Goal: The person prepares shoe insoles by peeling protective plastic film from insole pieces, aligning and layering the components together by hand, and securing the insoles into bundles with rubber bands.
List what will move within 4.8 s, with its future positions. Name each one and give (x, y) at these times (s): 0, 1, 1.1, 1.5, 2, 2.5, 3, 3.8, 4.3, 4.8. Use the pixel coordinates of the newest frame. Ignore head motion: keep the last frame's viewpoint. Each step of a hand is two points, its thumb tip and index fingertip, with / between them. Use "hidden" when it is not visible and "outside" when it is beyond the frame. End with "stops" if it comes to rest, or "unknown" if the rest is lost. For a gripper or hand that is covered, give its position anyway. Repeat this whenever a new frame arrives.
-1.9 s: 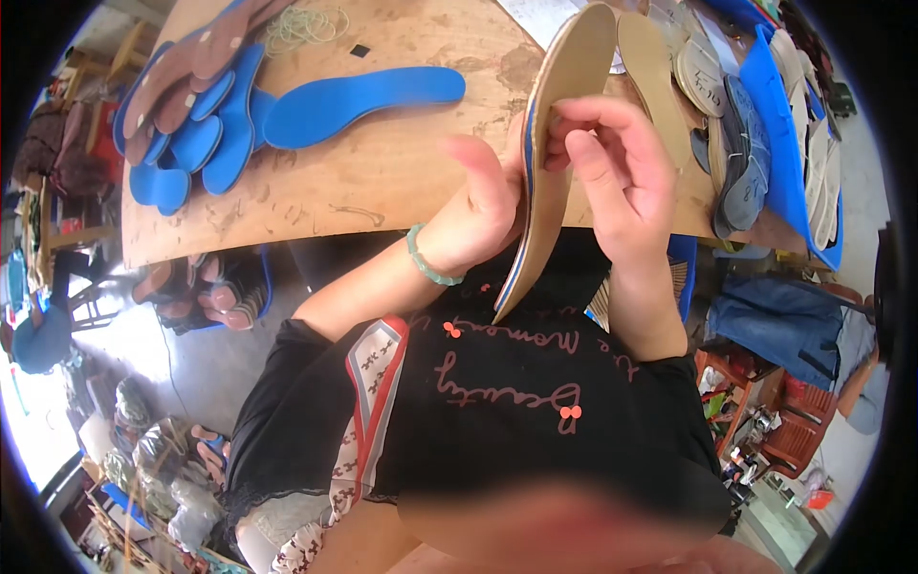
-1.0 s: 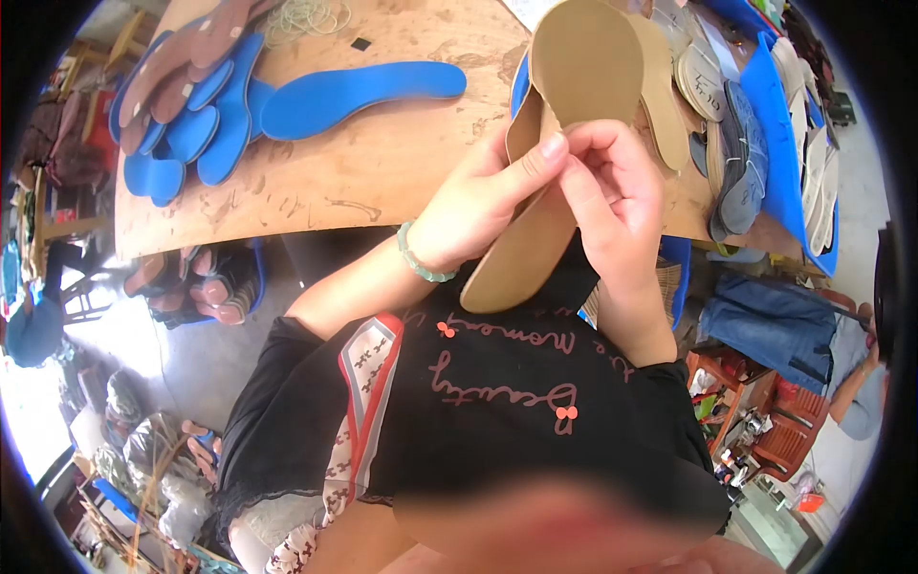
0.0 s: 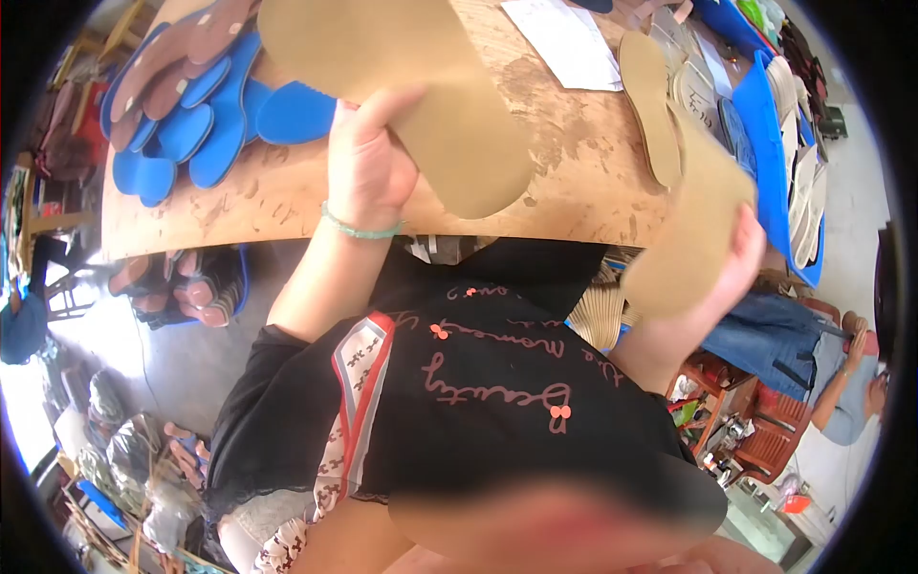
tan-covered layered insole: (409, 79) (494, 126) (525, 153) (543, 188) (567, 208) (558, 153) (604, 134) (708, 143) (658, 159) (662, 109)
tan insole cover sheet: (696, 215) hidden hidden hidden (533, 159) stops
left hand: (408, 81)/(400, 46) (477, 125)/(487, 105) (500, 122)/(522, 111) (521, 151)/(533, 155) (550, 179)/(552, 193) (549, 199)/(550, 158) (558, 247)/(579, 193) (354, 132)/(355, 84) (632, 128)/(638, 94) (341, 111)/(318, 66)
right hand: (751, 207)/(727, 177) (547, 163)/(549, 134) (531, 151)/(541, 121) (575, 124)/(575, 110) (591, 121)/(595, 108) (573, 167)/(560, 164) (615, 155)/(593, 147) (720, 158)/(702, 154) (656, 178)/(605, 233) (694, 121)/(689, 129)

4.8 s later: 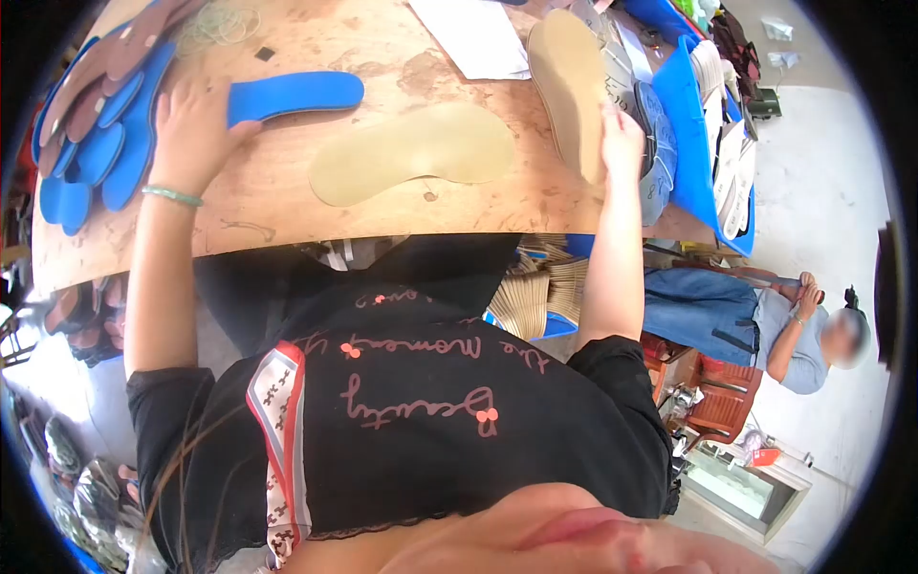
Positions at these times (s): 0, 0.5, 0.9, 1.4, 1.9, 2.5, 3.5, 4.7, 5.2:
tan-covered layered insole: (571, 93) (561, 87) (559, 76) (559, 61) (510, 56) stops
tan insole cover sheet: (413, 149) (413, 149) (413, 149) (413, 149) (413, 149) (353, 169) (403, 172) (433, 165) (412, 209)
blue insole with pink underside: (265, 98) (266, 98) (267, 97) (268, 96) (269, 57) (492, 140) (430, 142) (435, 142) (414, 182)
left hand: (239, 121)/(219, 76) (234, 128)/(214, 71) (238, 124)/(213, 68) (224, 93)/(213, 71) (205, 51)/(202, 28) (311, 182)/(307, 155) (306, 187)/(302, 158) (362, 185)/(366, 137) (355, 251)/(343, 146)
right hand: (606, 103)/(601, 112) (583, 92)/(601, 88) (536, 90)/(583, 60) (548, 80)/(585, 59) (478, 90)/(560, 27) (511, 124)/(492, 111) (406, 140)/(408, 132) (493, 137)/(532, 116) (471, 215)/(436, 217)

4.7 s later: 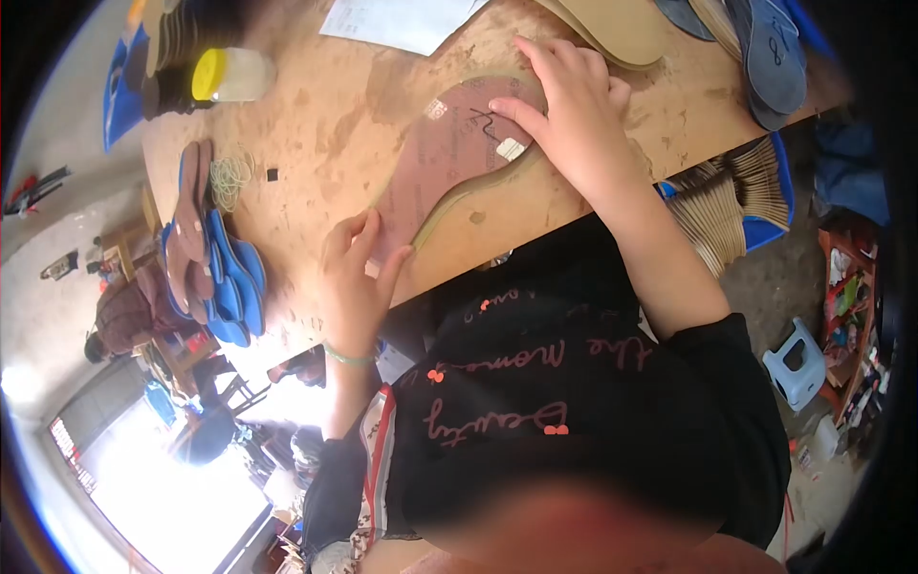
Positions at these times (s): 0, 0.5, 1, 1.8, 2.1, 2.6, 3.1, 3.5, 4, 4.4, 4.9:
tan insole cover sheet: (456, 189) (462, 246) (438, 237) (350, 130) (418, 127) outside outside outside hidden hidden hidden
blue insole with pink underside: (445, 161) (436, 232) (406, 281) hidden hidden hidden outside hidden hidden hidden hidden
stack of tan insoles: (605, 29) (605, 29) (605, 29) (605, 29) (605, 29) (605, 29) outside outside outside (390, 17) (193, 281)
left hand: (402, 251)/(372, 212) (417, 322)/(344, 253) (376, 342)/(337, 262) (318, 257)/(314, 181) (354, 192)/(342, 142) outside/(470, 5) outside outside outside (419, 67)/(409, 21) (173, 270)/(172, 244)
right hand: (502, 107)/(526, 45) (503, 249)/(484, 249) (449, 262)/(427, 235) (399, 342)/(346, 267) (449, 254)/(448, 175) outside outside outside outside (455, 109)/(461, 23) (260, 179)/(254, 170)

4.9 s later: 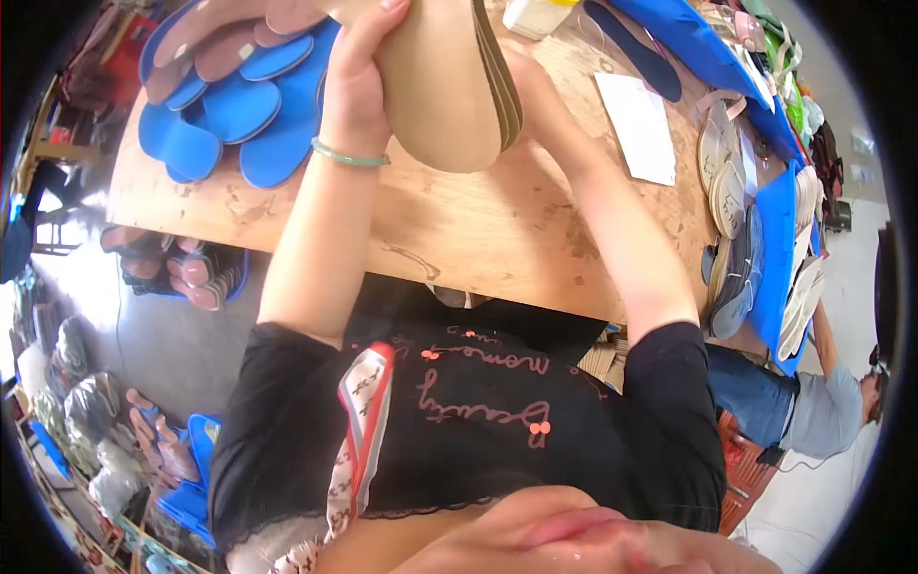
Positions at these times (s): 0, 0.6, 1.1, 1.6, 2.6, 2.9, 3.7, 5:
stack of tan insoles: (442, 57) (461, 57) (456, 58) (441, 34) (516, 70) (497, 72) (435, 45) (536, 92)
pale rubber band: hidden hidden (578, 35) (501, 41) (572, 68) (560, 42) (559, 86) (555, 93)
left hand: outside (381, 18)/(453, 2) (412, 11)/(432, 5) (468, 31)/(470, 12) (492, 56)/(525, 56) (457, 42)/(509, 43) (459, 39)/(438, 36) (509, 82)/(502, 56)
right hand: (471, 74)/(469, 61) outside outside (483, 65)/(534, 11) (609, 76)/(627, 54) (682, 95)/(644, 46) (528, 118)/(516, 66) (643, 84)/(610, 90)

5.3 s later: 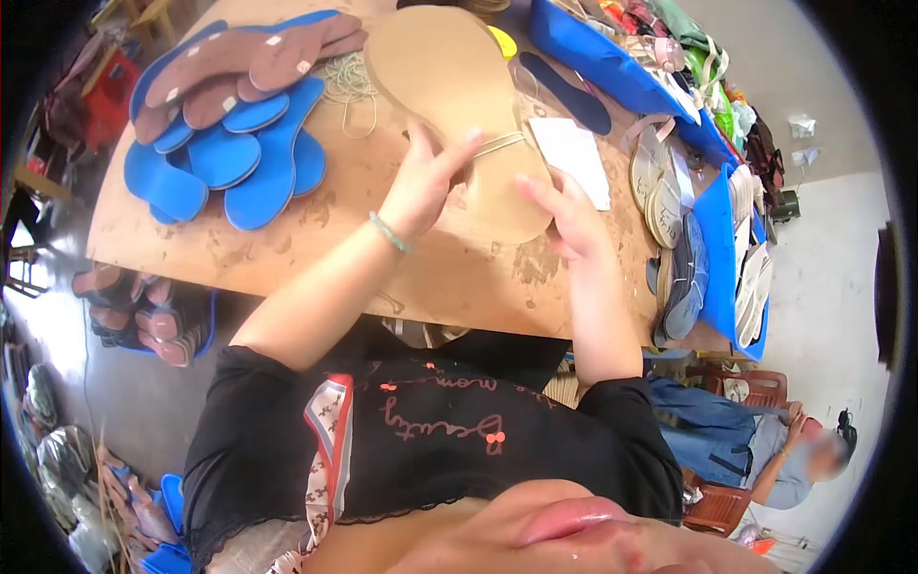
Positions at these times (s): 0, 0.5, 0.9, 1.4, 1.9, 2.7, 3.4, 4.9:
stack of tan insoles: (466, 122) (438, 139) (475, 76) (434, 25) outside outside (627, 55) (627, 55)
pale rubber band: (498, 143) (448, 171) (486, 108) (455, 38) hidden hidden hidden hidden
left hand: (479, 138)/(453, 105) (428, 99)/(435, 98) (476, 127)/(486, 126) (461, 130)/(447, 86) (487, 173)/(467, 139) (479, 173)/(468, 142) (460, 166)/(454, 152) (589, 244)/(580, 228)
right hand: (533, 165)/(505, 163) (461, 211)/(465, 184) (486, 156)/(495, 131) (493, 84)/(488, 67) outside (470, 31)/outside (694, 295)/(687, 295) (699, 297)/(700, 280)

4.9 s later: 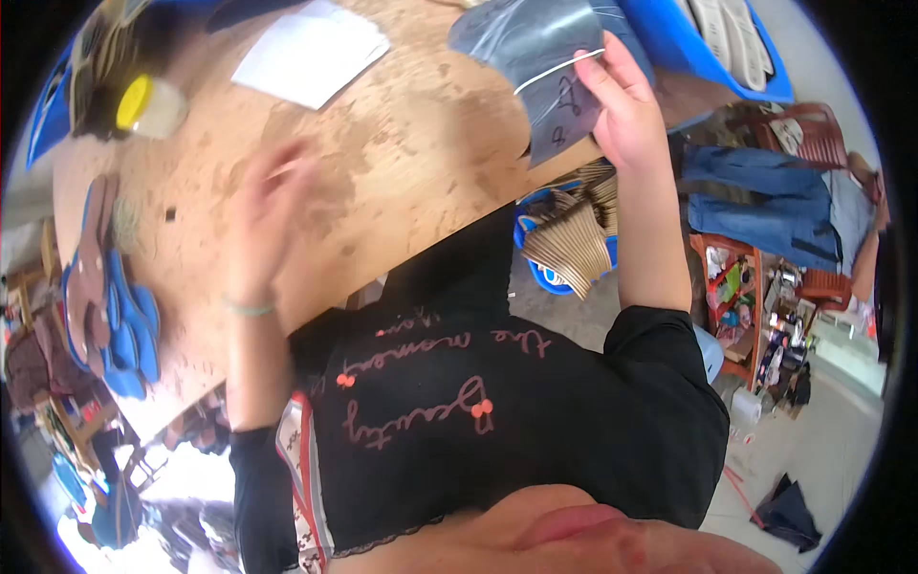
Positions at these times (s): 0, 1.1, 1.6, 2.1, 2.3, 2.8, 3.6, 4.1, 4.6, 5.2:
grey film-covered insole piece: (545, 65) (218, 259) (317, 249) (282, 243) (272, 248) (242, 282) (205, 268) (198, 275) (213, 266) (171, 246)
pale rubber band: (559, 69) (466, 278) stops
left hand: (303, 166)/(303, 145) (182, 238)/(192, 213) (285, 236)/(289, 203) (229, 260)/(230, 248) (229, 243)/(224, 221) (197, 278)/(226, 231) (188, 339)/(178, 270) (180, 335)/(178, 265) (192, 292)/(201, 257) (196, 302)/(183, 279)
right hand: (585, 57)/(569, 28) (528, 279)/(525, 254) (353, 182)/(348, 168) (347, 169)/(343, 160) (313, 172)/(309, 163) (220, 253)/(193, 243) (206, 274)/(190, 276) (191, 278)/(183, 276) (205, 280)/(200, 279) (189, 318)/(183, 291)

